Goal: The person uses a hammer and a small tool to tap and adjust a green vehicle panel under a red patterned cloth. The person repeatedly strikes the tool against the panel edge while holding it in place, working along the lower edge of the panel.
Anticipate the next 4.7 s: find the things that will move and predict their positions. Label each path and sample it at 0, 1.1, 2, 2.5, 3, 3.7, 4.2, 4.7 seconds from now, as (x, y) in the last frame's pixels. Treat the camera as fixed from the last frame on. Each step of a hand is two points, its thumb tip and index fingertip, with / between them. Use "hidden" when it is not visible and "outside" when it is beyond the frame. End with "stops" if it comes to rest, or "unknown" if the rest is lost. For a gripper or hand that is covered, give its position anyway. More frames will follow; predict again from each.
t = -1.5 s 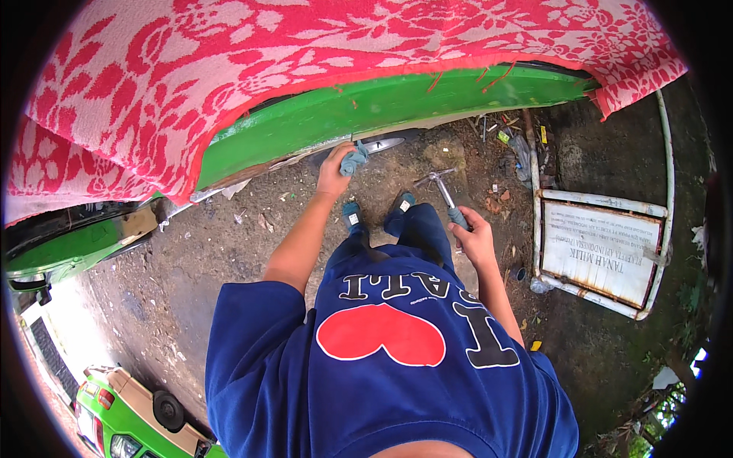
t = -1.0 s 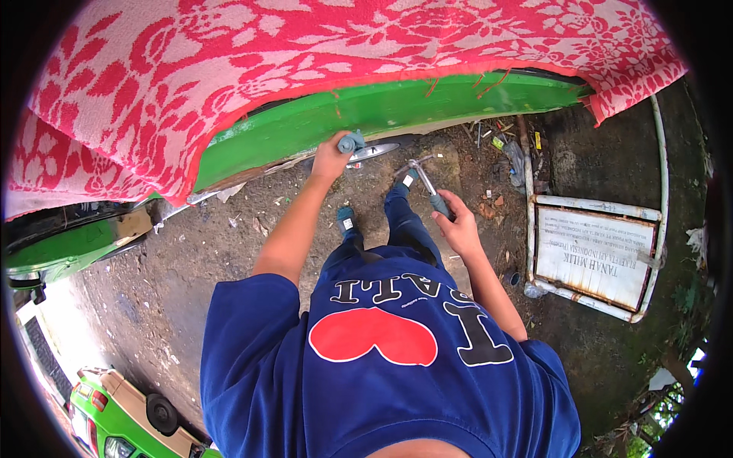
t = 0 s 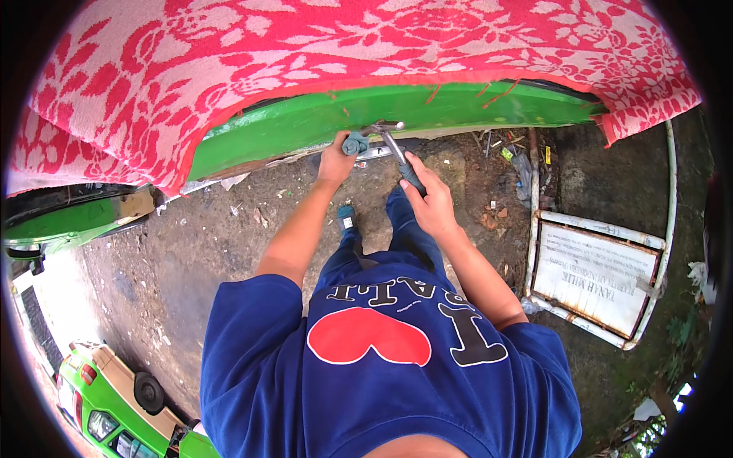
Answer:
metal hammer with grey-blue grip: (399, 156) (423, 184) (424, 182) (403, 158) (426, 173) stops
small tool wrapped in blue rag: (355, 144) (360, 164) (360, 160) (366, 142) (362, 167) (362, 161) (362, 160) (363, 152)
left hand: (356, 148)/(349, 132) (358, 168)/(359, 153) (358, 163)/(359, 148) (362, 148)/(360, 134) (357, 168)/(361, 154) (359, 163)/(360, 148) (359, 161)/(359, 148) (360, 155)/(359, 140)
right hand: (403, 185)/(408, 156) (425, 209)/(430, 182) (425, 208)/(431, 181) (406, 189)/(407, 163) (427, 198)/(431, 174) stops

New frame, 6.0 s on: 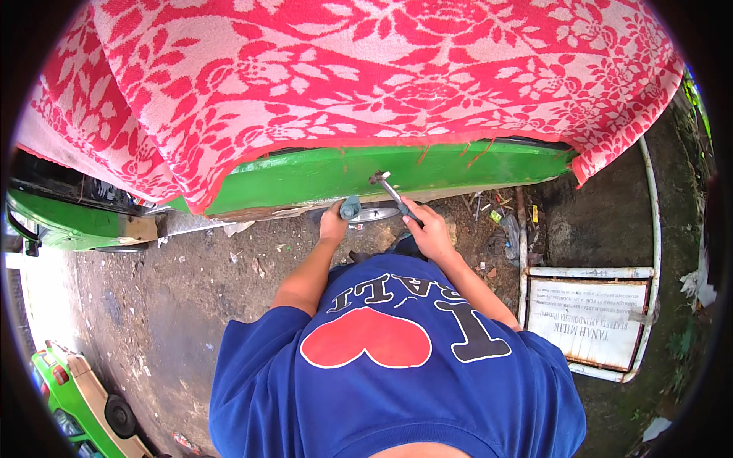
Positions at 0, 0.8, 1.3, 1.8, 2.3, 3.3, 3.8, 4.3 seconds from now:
metal hammer with grey-blue grip: (395, 197) (417, 214) (412, 212) (389, 205) (397, 210) (422, 229) (427, 232) (428, 233)
small tool wrapped in blue rag: (350, 208) (367, 216) (365, 205) (366, 190) (370, 191) (357, 223) (360, 218) (361, 216)
left hand: (347, 213)/(345, 200) (362, 220)/(365, 205) (361, 209)/(362, 196) (363, 203)/(358, 187) (365, 203)/(363, 186) (351, 227)/(355, 212) (355, 223)/(361, 207) (356, 220)/(361, 204)
right hand: (406, 221)/(403, 198) (424, 236)/(425, 215) (419, 233)/(418, 211) (401, 229)/(395, 208) (404, 233)/(404, 211) (420, 250)/(426, 231) (427, 252)/(433, 232) (428, 252)/(433, 234)

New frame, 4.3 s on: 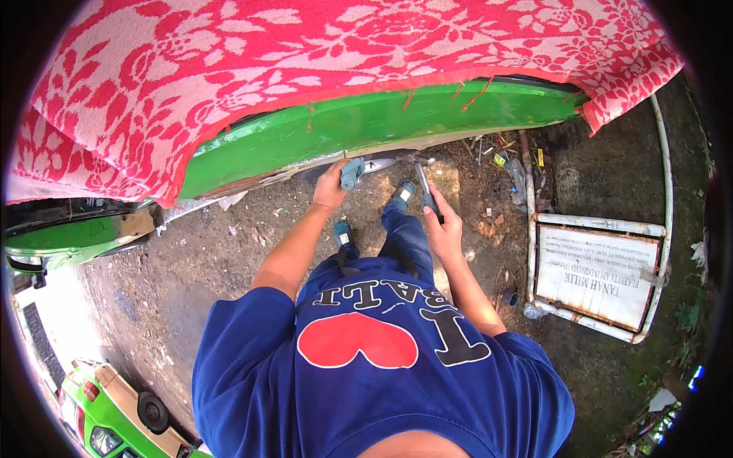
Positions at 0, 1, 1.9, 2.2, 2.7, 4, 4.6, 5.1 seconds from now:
metal hammer with grey-blue grip: (425, 187) (405, 190) (388, 168) (395, 172) (412, 182) (377, 177) (410, 168) (413, 182)
small tool wrapped in blue rag: (352, 173) (348, 182) (351, 156) (337, 175) (356, 174) (343, 156) (335, 164) (352, 176)
right hand: (426, 209)/(431, 188) (409, 211)/(410, 189) (396, 199)/(396, 172) (402, 201)/(400, 179) (416, 206)/(419, 184) (391, 199)/(387, 177) (414, 195)/(416, 173) (417, 204)/(420, 182)

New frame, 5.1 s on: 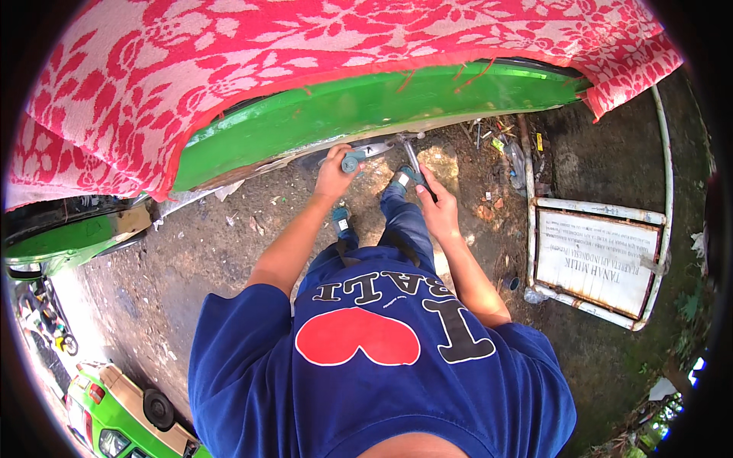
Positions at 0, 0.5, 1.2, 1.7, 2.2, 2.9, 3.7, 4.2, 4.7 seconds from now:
metal hammer with grey-blue grip: (415, 165) (418, 165) (419, 164) (427, 169) (430, 168) (424, 163) (406, 162) (421, 166) (416, 169)
small tool wrapped in blue rag: (352, 160) (344, 148) (347, 153) (379, 165) (375, 163) (366, 162) (361, 146) (377, 157) (375, 154)
left hand: (360, 164)/(352, 150) (352, 164)/(345, 141) (347, 160)/(348, 144) (379, 167)/(382, 155) (377, 165)/(380, 154) (370, 163)/(369, 150) (367, 145)/(364, 135) (372, 156)/(374, 143) (373, 155)/(373, 141)
right hand: (419, 188)/(422, 165) (422, 189)/(425, 167) (423, 189)/(426, 168) (430, 192)/(434, 170) (433, 189)/(437, 167) (427, 186)/(431, 164) (406, 179)/(404, 154) (422, 186)/(426, 164) (418, 190)/(423, 169)

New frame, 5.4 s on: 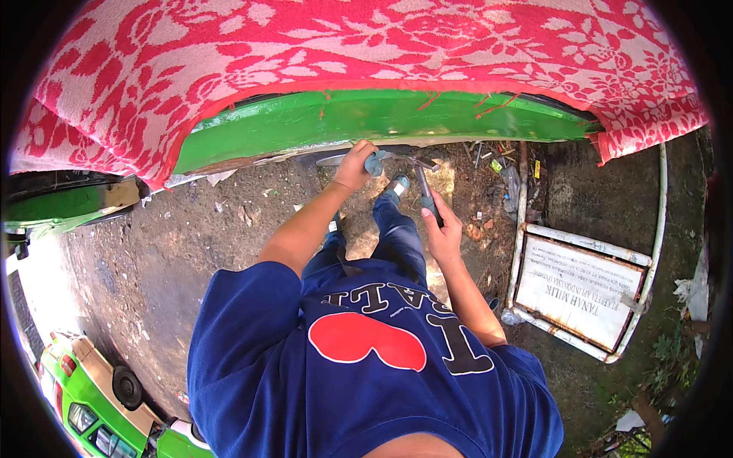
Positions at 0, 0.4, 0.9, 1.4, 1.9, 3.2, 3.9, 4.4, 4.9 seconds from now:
metal hammer with grey-blue grip: (424, 189) (424, 188) (402, 170) (415, 195) (420, 194) (409, 183) (442, 193) (441, 195) (436, 191)
small tool wrapped in blue rag: (374, 164) (374, 162) (379, 156) (382, 158) (381, 157) (363, 160) (390, 161) (388, 159) (385, 154)
left hand: (374, 164)/(377, 152) (376, 163)/(377, 149) (383, 149)/(379, 140) (379, 161)/(383, 149) (380, 160)/(381, 149) (368, 157)/(368, 148) (392, 160)/(392, 150) (388, 161)/(390, 150) (391, 153)/(388, 145)
right hand: (424, 210)/(431, 191) (424, 210)/(430, 190) (412, 192)/(412, 170) (417, 215)/(421, 195) (421, 214)/(427, 193) (415, 201)/(419, 177) (434, 213)/(440, 202) (434, 216)/(441, 204) (431, 211)/(437, 199)

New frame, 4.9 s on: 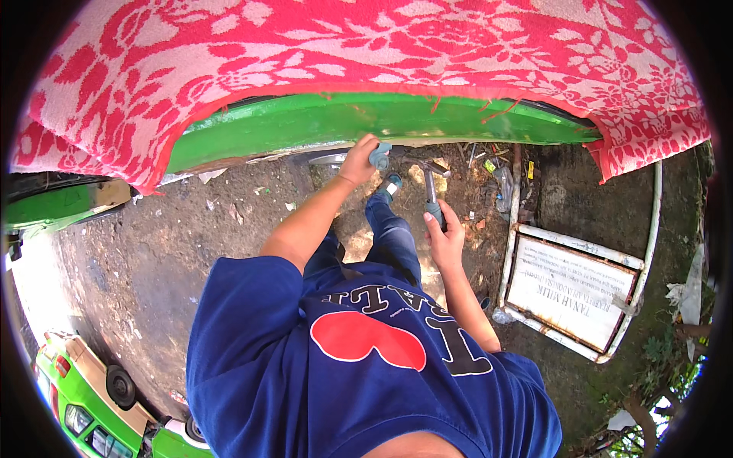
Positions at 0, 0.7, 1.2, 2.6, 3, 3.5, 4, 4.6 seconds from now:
metal hammer with grey-blue grip: (431, 195) (415, 194) (435, 188) (461, 196) (451, 189) (403, 183) (439, 193) (411, 188)
small tool wrapped in blue rag: (379, 156) (372, 153) (364, 174) (367, 165) (367, 158) (354, 162) (370, 165) (373, 153)
left hand: (386, 155)/(382, 147) (376, 156)/(374, 145) (375, 180)/(365, 163) (363, 172)/(370, 155) (367, 164)/(371, 149) (357, 165)/(357, 153) (366, 172)/(373, 159) (375, 164)/(378, 147)
right hand: (425, 215)/(432, 202) (410, 211)/(418, 189) (431, 210)/(439, 188) (459, 218)/(464, 197) (452, 210)/(458, 188) (414, 208)/(414, 186) (439, 214)/(444, 191) (418, 211)/(420, 187)

